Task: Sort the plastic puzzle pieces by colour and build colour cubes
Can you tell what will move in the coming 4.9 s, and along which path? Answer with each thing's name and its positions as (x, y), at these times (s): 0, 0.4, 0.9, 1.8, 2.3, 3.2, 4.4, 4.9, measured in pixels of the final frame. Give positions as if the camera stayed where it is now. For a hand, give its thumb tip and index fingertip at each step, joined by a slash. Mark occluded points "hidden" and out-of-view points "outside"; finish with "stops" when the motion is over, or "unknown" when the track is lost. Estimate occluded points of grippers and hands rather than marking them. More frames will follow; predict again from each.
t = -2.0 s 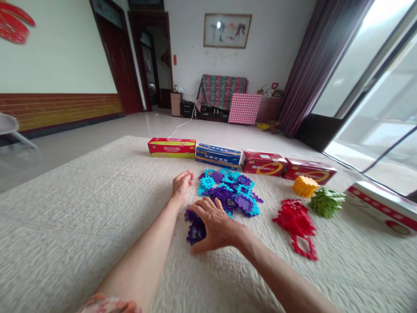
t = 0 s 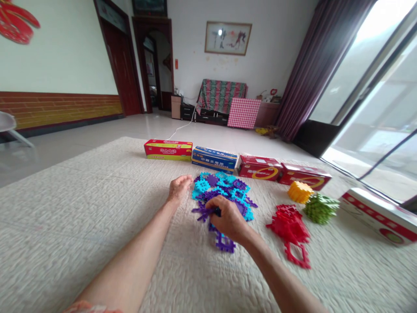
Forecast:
bunch of purple puzzle pieces: (207, 211) (219, 201) (219, 203) (219, 203) (219, 203) hidden hidden hidden
pile of blue and purple puzzle pieces: (223, 193) (223, 193) (223, 193) (228, 202) (224, 205) (229, 204) stops
left hand: (192, 180)/(192, 178) (192, 181)/(192, 178) (193, 179)/(193, 176) (215, 179)/(216, 177) (215, 178)/(217, 177) (272, 235)/(272, 213) unknown
right hand: (216, 215)/(205, 211) (235, 199)/(228, 196) (246, 185)/(244, 181) (240, 181)/(237, 177) unknown

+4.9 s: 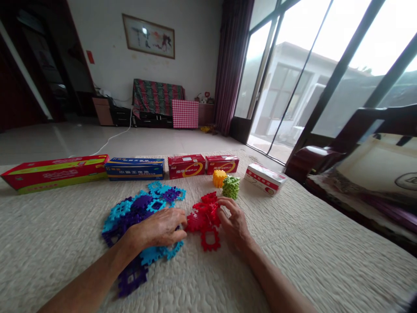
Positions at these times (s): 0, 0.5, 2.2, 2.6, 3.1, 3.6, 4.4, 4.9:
red square frame piece: hidden (228, 213) (232, 206) (231, 206) (229, 206) (229, 205) (202, 193) (201, 190)
left hand: (183, 232)/(182, 234) (192, 236)/(191, 237) (172, 228)/(176, 227) (172, 253)/(178, 234) (187, 203)/(190, 192) (181, 199)/(185, 193) (185, 200)/(191, 194) (186, 201)/(193, 195)
right hand: (221, 209)/(215, 206) (230, 213)/(231, 203) (230, 209)/(230, 199) (230, 211)/(229, 200) (226, 210)/(225, 201) (227, 210)/(227, 199) (201, 197)/(200, 189) (200, 194)/(201, 184)

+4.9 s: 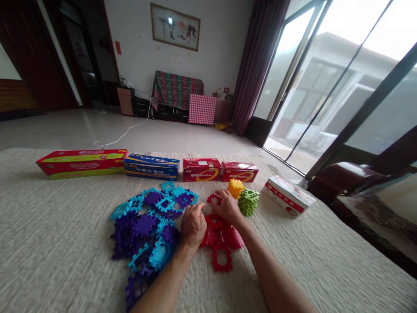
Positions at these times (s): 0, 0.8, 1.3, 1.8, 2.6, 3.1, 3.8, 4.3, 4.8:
red square frame piece: hidden (211, 220) (211, 220) (211, 220) (211, 220) (211, 220) (211, 220) (213, 221) (211, 197)
left hand: (199, 211)/(206, 205) (186, 215)/(188, 203) (200, 197)/(203, 189) (191, 198)/(194, 192) (192, 196)/(197, 191) stops
right hand: (214, 204)/(215, 193) (217, 209)/(219, 199) (217, 209)/(219, 199) (219, 206)/(219, 200) (214, 203)/(212, 193) (215, 201)/(208, 194) (217, 221)/(204, 210) (219, 230)/(207, 219) (213, 203)/(207, 193)

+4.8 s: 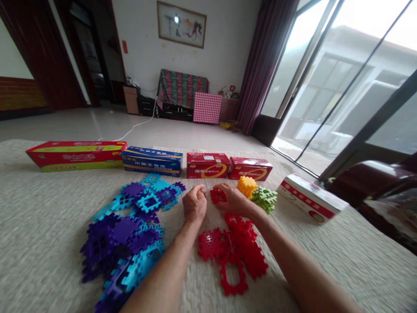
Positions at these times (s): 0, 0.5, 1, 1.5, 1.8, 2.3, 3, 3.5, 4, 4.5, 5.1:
red solid square piece: (210, 244) (210, 244) (210, 244) (210, 244) (208, 245) (220, 192) stops
left hand: (199, 193)/(205, 187) (199, 193)/(206, 187) (199, 192)/(206, 187) (195, 191)/(200, 184) (194, 189)/(197, 184) (194, 189)/(198, 184) (200, 193)/(206, 188) (203, 207)/(213, 202) (220, 228)/(222, 217) (223, 230)/(229, 216) (212, 222)/(221, 211)
right hand: (221, 203)/(213, 191) (221, 203)/(214, 191) (223, 203)/(215, 192) (225, 219)/(215, 207) (215, 264)/(205, 238) (222, 201)/(219, 189) (224, 202)/(216, 189) (248, 224)/(240, 213) (244, 228)/(245, 215) (236, 235)/(233, 218) (233, 242)/(228, 219)

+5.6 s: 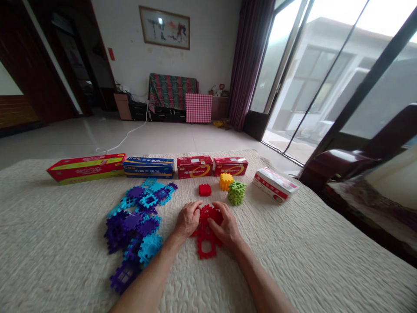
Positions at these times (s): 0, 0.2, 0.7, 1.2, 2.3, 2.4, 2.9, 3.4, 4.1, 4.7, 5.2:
red square puzzle piece: hidden hidden hidden (215, 211) (207, 206) (207, 207) (206, 210) (207, 200) (204, 189) stops
left hand: (197, 210)/(204, 203) (197, 209)/(203, 203) (199, 210)/(205, 204) (203, 214)/(207, 206) (198, 203)/(200, 201) (199, 204)/(201, 202) (199, 205)/(203, 201) (188, 200)/(188, 193) (184, 201)/(188, 196) (194, 222)/(200, 213) (199, 229)/(201, 213)
right hand: (212, 219)/(212, 204) (213, 220)/(212, 205) (213, 218)/(212, 206) (214, 214)/(213, 205) (213, 213)/(213, 207) (212, 214)/(212, 211) (211, 214)/(208, 207) (210, 208)/(208, 199) (213, 202)/(207, 194) (215, 230)/(214, 218) (217, 231)/(214, 220)

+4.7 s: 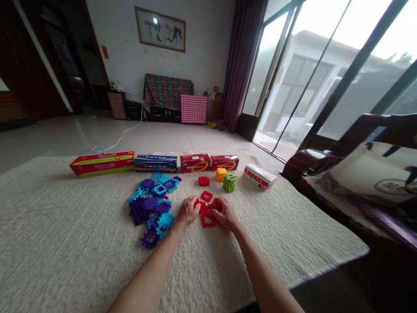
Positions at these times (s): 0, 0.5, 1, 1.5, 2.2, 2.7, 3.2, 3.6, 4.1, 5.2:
red cut-out square piece: (207, 197) (207, 197) (207, 197) (207, 197) (207, 195) (204, 178) (203, 179) (203, 179) (203, 179) hidden
red solid square piece: (223, 220) (223, 220) (223, 220) (223, 220) (223, 220) (223, 220) (223, 220) (223, 220) (227, 219) (203, 179)
left hand: (198, 204)/(202, 197) (202, 208)/(203, 197) (205, 208)/(204, 195) (203, 208)/(203, 196) (194, 199)/(196, 195) stops
right hand: (214, 209)/(213, 200) (216, 209)/(213, 202) (218, 210)/(214, 202) (219, 212)/(216, 207) (206, 200)/(207, 195) (207, 182)/(203, 175) (218, 197)/(215, 192) (223, 218)/(224, 204) (227, 224)/(221, 207) (198, 181)/(207, 171)

